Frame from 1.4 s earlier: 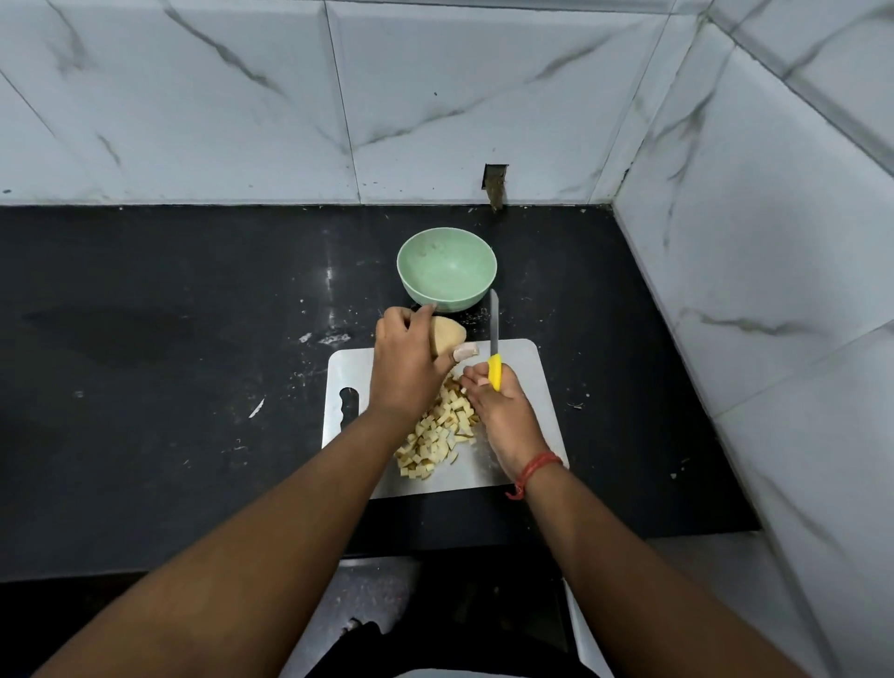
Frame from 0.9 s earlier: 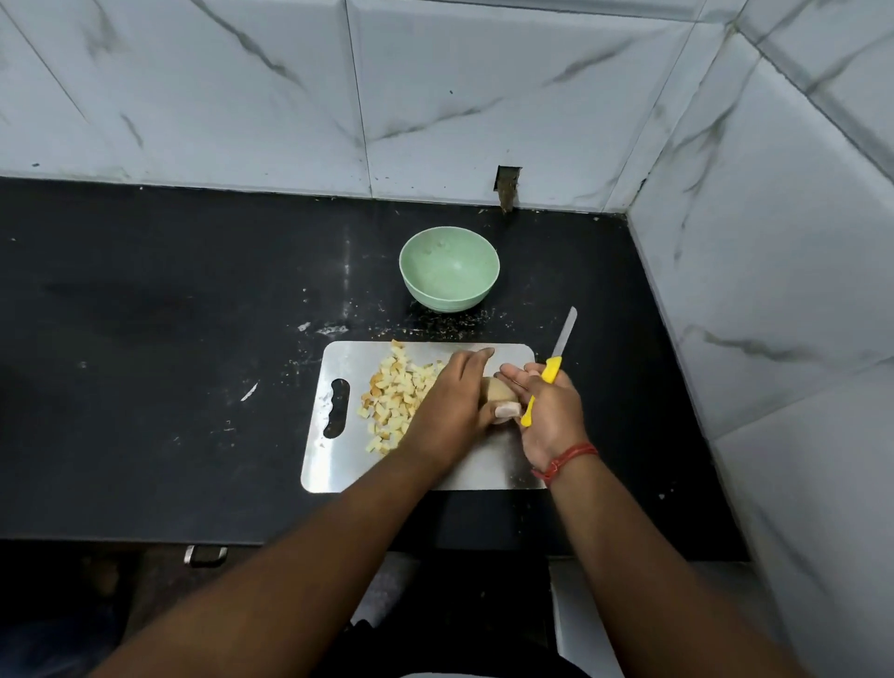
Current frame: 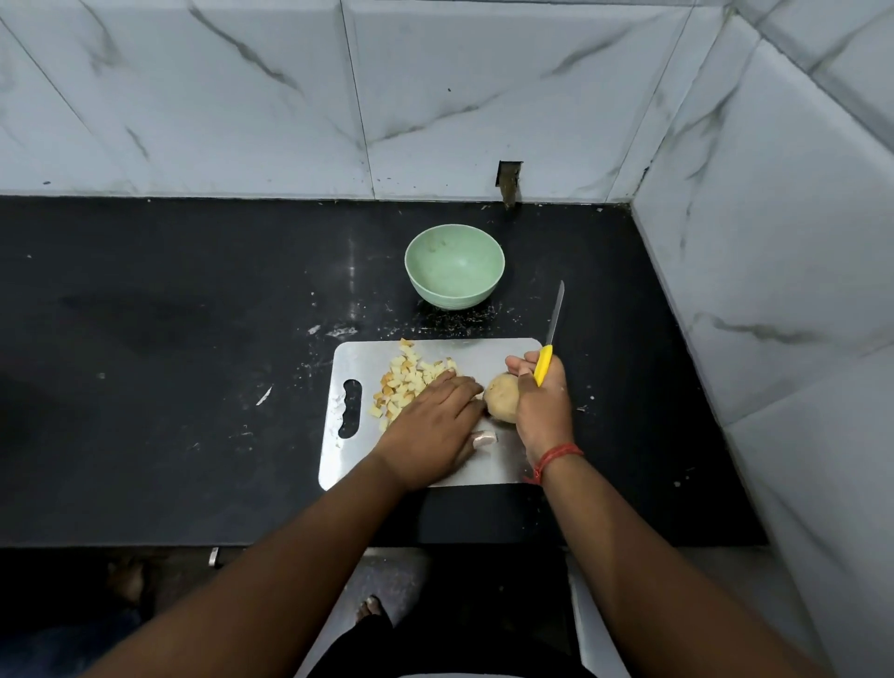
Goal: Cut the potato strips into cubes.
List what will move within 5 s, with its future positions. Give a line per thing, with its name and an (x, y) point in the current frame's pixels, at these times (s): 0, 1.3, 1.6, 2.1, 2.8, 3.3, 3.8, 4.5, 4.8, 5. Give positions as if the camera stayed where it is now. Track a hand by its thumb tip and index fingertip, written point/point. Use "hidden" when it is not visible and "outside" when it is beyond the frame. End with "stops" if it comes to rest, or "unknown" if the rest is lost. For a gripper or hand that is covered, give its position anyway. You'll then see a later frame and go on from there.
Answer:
yellow-handled knife: (549, 344) (559, 364) (552, 380) (534, 390) (526, 392) (530, 400) (561, 416) (531, 397) (526, 396) (525, 391)
potato: (504, 397) (513, 379) (507, 374) stops
left hand: (484, 428)/(475, 402) (520, 393)/(513, 375) (512, 392)/(501, 362) (509, 389)/(498, 373) (509, 400)/(500, 375) (505, 405)/(500, 376) (509, 406)/(500, 378) (506, 404)/(498, 379) stops
right hand: (525, 370)/(522, 357) (553, 396)/(541, 387) (549, 406)/(541, 403) (542, 417)/(540, 417) (536, 426)/(534, 411) (536, 438)/(549, 453) (561, 439)/(563, 449) (544, 425)/(539, 424) (535, 424)/(535, 417) (524, 424)/(521, 417)

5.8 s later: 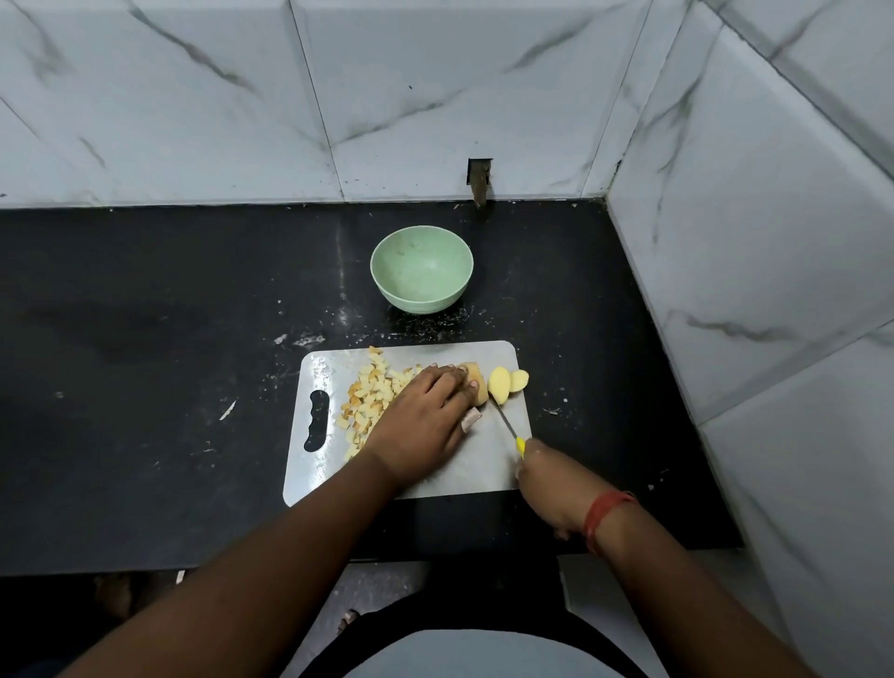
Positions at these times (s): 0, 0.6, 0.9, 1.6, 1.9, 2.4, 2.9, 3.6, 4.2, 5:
yellow-handled knife: (515, 436) (494, 398) (490, 401) (487, 395) (494, 409) (513, 414) (492, 403) (495, 402) (490, 395) (496, 411)
right hand: (519, 480)/(519, 478) (504, 429)/(505, 427) (502, 433)/(503, 426) (487, 422)/(493, 416) (499, 474)/(503, 479) (517, 436)/(521, 433) (498, 435)/(503, 425) (510, 434)/(512, 413) (497, 435)/(508, 426) (486, 423)/(522, 466)

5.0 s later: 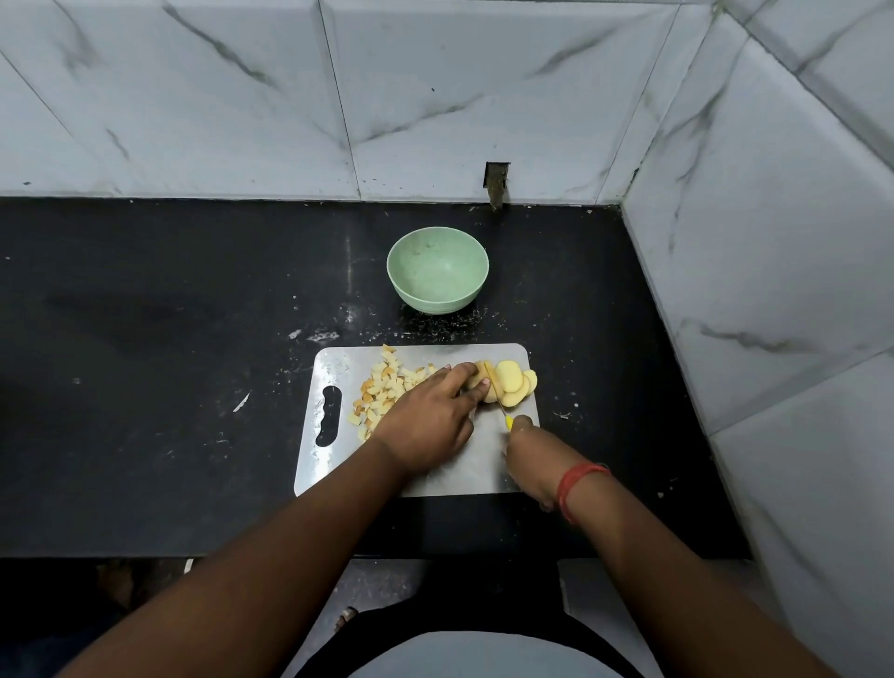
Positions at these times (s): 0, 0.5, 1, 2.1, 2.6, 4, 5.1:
yellow-handled knife: (507, 414) (524, 441) (538, 441) (539, 357) (569, 368) (565, 416) (520, 445)
potato: (482, 383) (479, 381) (476, 382) (494, 405) (513, 407) (499, 423) (499, 415)
stack of round potato slices: (515, 382) (515, 382) (512, 382) (489, 365) stops
left hand: (468, 414)/(480, 383) (468, 406)/(480, 374) (480, 401)/(481, 378) (502, 410)/(483, 383) (504, 394)/(497, 393) (511, 423)/(492, 402) (506, 417)/(483, 412)
right hand: (497, 425)/(531, 469) (518, 474)/(520, 475) (548, 467)/(547, 474) (527, 384)/(519, 378) (548, 395)/(540, 387) (551, 447)/(541, 435) (517, 474)/(519, 467)

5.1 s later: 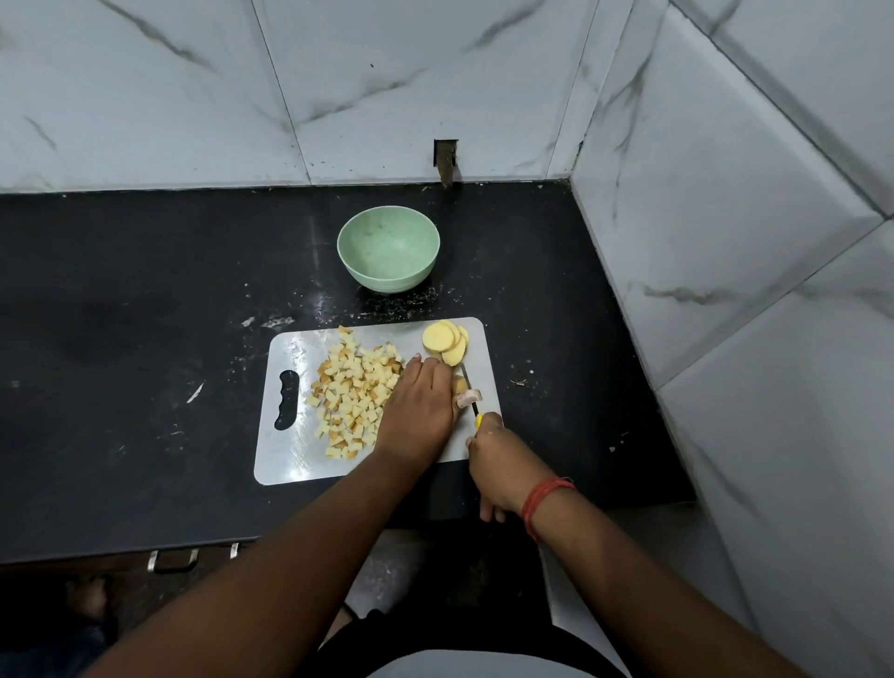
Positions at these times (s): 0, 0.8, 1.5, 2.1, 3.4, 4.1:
yellow-handled knife: (476, 411) (486, 431) (482, 417) (480, 419) (466, 417) (491, 437)
right hand: (474, 439)/(476, 433) (492, 468)/(488, 456) (480, 441)/(485, 449) (482, 449)/(482, 447) (474, 449)/(472, 445) (496, 465)/(494, 466)

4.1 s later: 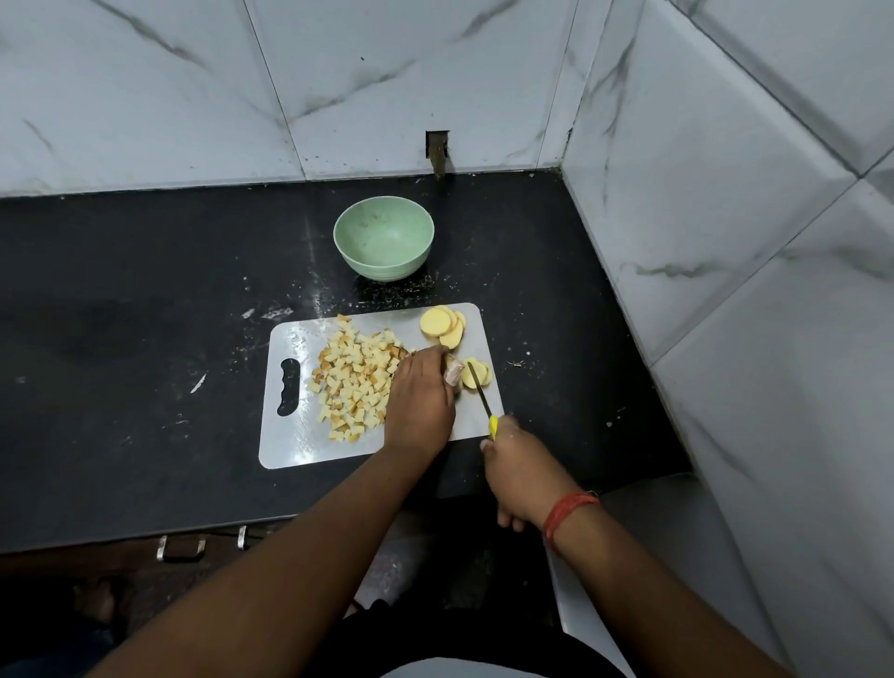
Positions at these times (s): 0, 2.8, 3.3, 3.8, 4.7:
yellow-handled knife: (490, 415) hidden (463, 401) (461, 397) (486, 419)
left hand: (448, 373)/(443, 355) (450, 384)/(448, 365) (447, 390)/(444, 377) (449, 388)/(444, 368) (451, 378)/(438, 375)

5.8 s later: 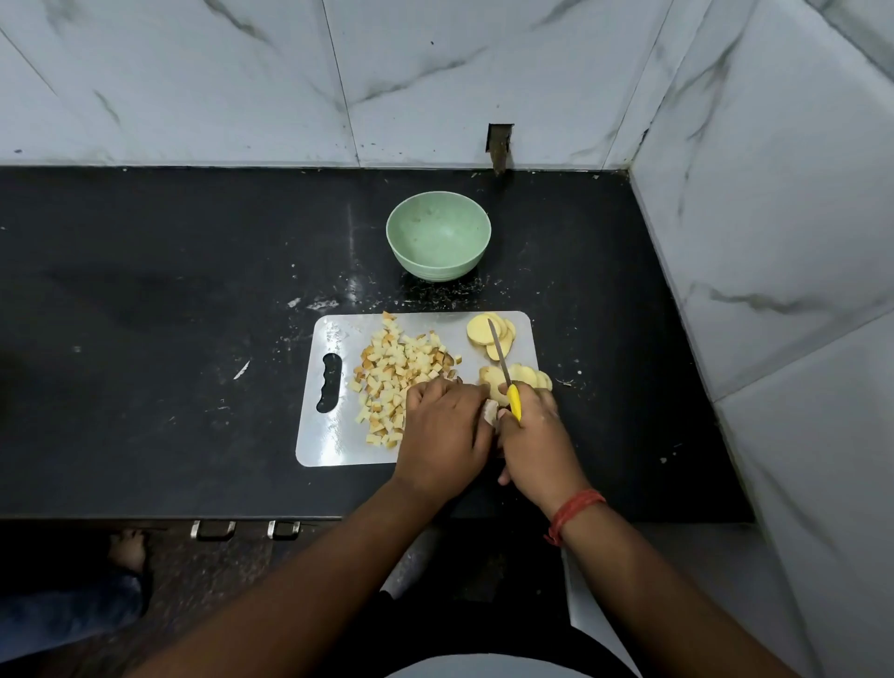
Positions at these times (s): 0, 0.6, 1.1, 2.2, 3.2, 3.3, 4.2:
yellow-handled knife: (510, 384) (506, 385) (540, 388) (511, 399) (500, 400) (501, 408) (506, 392)
left hand: (485, 405)/(483, 396) (482, 427)/(484, 399) stops
right hand: (504, 408)/(494, 387) (507, 410)/(499, 392) (541, 410)/(537, 387) (523, 425)/(515, 402) (516, 449)/(524, 410) (523, 463)/(529, 427) (511, 436)/(520, 396)

